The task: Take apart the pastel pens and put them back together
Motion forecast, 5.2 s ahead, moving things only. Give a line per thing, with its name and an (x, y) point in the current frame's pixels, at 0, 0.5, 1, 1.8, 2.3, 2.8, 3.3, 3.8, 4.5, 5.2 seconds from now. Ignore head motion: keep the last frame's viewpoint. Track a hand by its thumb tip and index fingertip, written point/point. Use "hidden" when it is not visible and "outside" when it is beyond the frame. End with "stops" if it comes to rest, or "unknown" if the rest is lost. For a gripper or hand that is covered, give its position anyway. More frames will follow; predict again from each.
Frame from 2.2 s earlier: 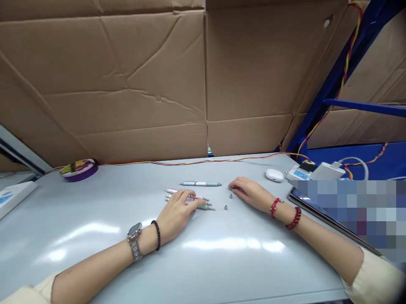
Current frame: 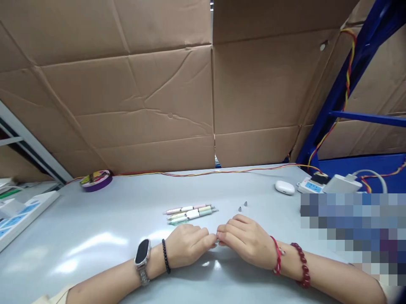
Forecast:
pastel blue pen: (216, 241) (212, 233) (212, 230) (211, 231) (212, 229) (213, 223) (205, 221) (201, 220) (202, 223) (203, 226)
silver cone pen tip: hidden hidden (219, 231) (218, 229) (217, 229) (219, 222) (238, 196) hidden hidden hidden
left hand: (213, 242)/(213, 241) (215, 239)/(217, 230) (212, 233)/(216, 229) (214, 233)/(212, 234) (213, 232)/(214, 230) (208, 228)/(215, 222) (204, 222)/(210, 222) (208, 221)/(212, 210) (207, 227)/(209, 228) (208, 226)/(201, 231)
right hand: (222, 240)/(218, 244) (219, 237)/(225, 238) (219, 235)/(218, 232) (221, 230)/(216, 235) (218, 230)/(216, 230) (222, 223)/(219, 227) (239, 198)/(237, 198) (247, 215)/(238, 208) (241, 214)/(235, 215) (239, 216)/(235, 218)

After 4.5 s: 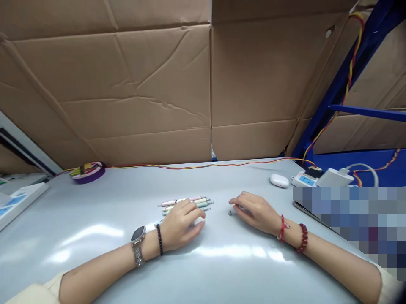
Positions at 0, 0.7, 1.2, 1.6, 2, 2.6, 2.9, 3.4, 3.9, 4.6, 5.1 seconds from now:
pastel blue pen: (197, 215) (198, 218) (204, 228) (206, 228) (211, 229) (211, 228) (212, 230) (212, 228) (215, 226) (220, 226) (218, 189)
silver cone pen tip: (230, 212) (230, 207) (231, 223) (219, 227) (220, 227) (222, 228) (222, 229) hidden hidden hidden hidden
left hand: (201, 219)/(203, 220) (203, 218)/(196, 222) (208, 231)/(208, 226) (212, 229)/(206, 231) (213, 230)/(206, 233) (212, 231)/(206, 234) (212, 233)/(206, 236) (213, 252)/(215, 241) (203, 282)/(211, 250) (203, 271)/(217, 245) (196, 210)/(196, 201)
right hand: (236, 206)/(230, 207) (233, 208)/(229, 210) (234, 222)/(232, 225) (223, 228)/(219, 230) (221, 225)/(228, 236) (221, 234)/(218, 226) (221, 236)/(220, 232) (227, 215)/(236, 237) (229, 205)/(236, 227) (239, 203)/(244, 226) (236, 190)/(232, 188)

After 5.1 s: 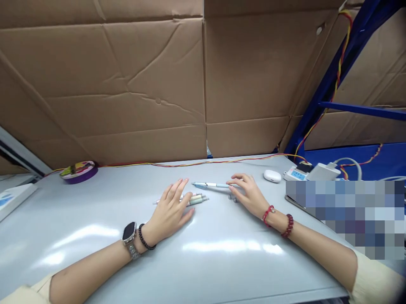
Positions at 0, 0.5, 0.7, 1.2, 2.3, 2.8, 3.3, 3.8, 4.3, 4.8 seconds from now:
pastel green pen: (192, 202) (194, 206) (193, 209) (196, 212) (202, 217) (202, 219) (204, 222) (200, 224) (203, 218) (216, 185)
silver cone pen tip: (235, 200) (228, 204) (224, 205) (216, 209) (219, 214) hidden hidden hidden hidden hidden
left hand: (191, 207)/(191, 198) (194, 208)/(194, 206) (192, 210)/(193, 211) (196, 213)/(196, 216) (201, 217)/(201, 223) (201, 221)/(206, 218) (202, 258)/(207, 241) (196, 237)/(196, 239) (200, 237)/(205, 231) (194, 212)/(202, 197)
right hand: (231, 186)/(226, 185) (229, 200)/(224, 189) (233, 194)/(224, 191) (220, 212)/(216, 210) (215, 221)/(212, 211) (218, 221)/(217, 219) (223, 204)/(231, 227) (218, 229)/(223, 229) (222, 217)/(219, 213) (230, 189)/(228, 187)

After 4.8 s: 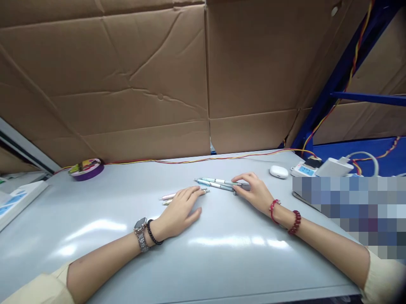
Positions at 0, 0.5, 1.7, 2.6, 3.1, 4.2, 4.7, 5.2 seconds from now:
cream pen: (188, 197) (194, 196) (205, 209) (208, 217) (208, 218) (218, 277) (206, 270) (215, 262)
silver cone pen tip: (233, 193) (232, 193) (222, 207) (223, 209) (223, 211) (245, 274) (239, 264) (238, 252)
left hand: (199, 208)/(207, 193) (198, 206)/(201, 199) (204, 211)/(208, 210) (211, 209)/(214, 219) (213, 211)/(215, 223) (220, 269)/(224, 270) (224, 269)/(225, 264) (220, 264)/(226, 257)
right hand: (235, 185)/(233, 183) (233, 196)/(231, 199) (224, 208)/(220, 208) (219, 206)/(220, 216) (222, 212)/(220, 214) (225, 282)/(225, 241) unknown

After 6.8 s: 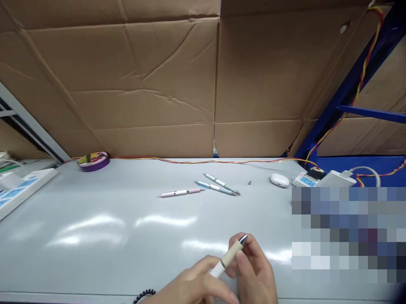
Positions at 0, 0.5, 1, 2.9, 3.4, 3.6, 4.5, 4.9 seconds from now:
cream pen: (219, 268) (213, 270) (230, 263) (218, 220) stops
pastel pink pen: (181, 193) (181, 193) (181, 193) (212, 247) (201, 251) (202, 251) (203, 259) (202, 258)
silver cone pen tip: (249, 182) (249, 182) (249, 182) (242, 242) (226, 249) (228, 250) stops
right hand: (236, 250)/(229, 249) (229, 249)/(223, 251) (259, 242)/(259, 235) (238, 246)/(231, 244) (231, 253)/(222, 250) (230, 253)/(221, 250) (229, 254)/(224, 259) (230, 256)/(224, 247)

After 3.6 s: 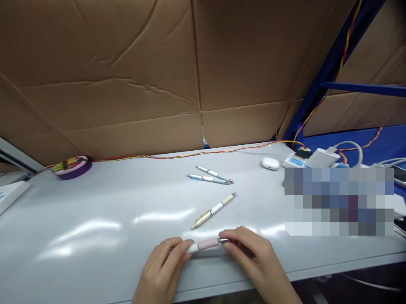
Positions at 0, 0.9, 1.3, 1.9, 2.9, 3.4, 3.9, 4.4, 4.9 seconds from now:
cream pen: (214, 211) (214, 211) (214, 211) (214, 211) (214, 211) (214, 211) (214, 211) (214, 211) (206, 188)
pastel pink pen: (198, 246) (200, 253) (198, 252) (200, 256) (213, 272) (208, 276) (203, 284) (216, 207) (206, 184)
left hand: (185, 257)/(193, 245) (187, 262)/(198, 254) stops
right hand: (226, 242)/(217, 241) (226, 243)/(221, 249) (226, 245)/(220, 237) (226, 243)/(231, 262) (221, 247)/(212, 259) (215, 248)/(210, 263) (216, 255)/(212, 263) (236, 202)/(233, 206) (216, 191)/(215, 188)

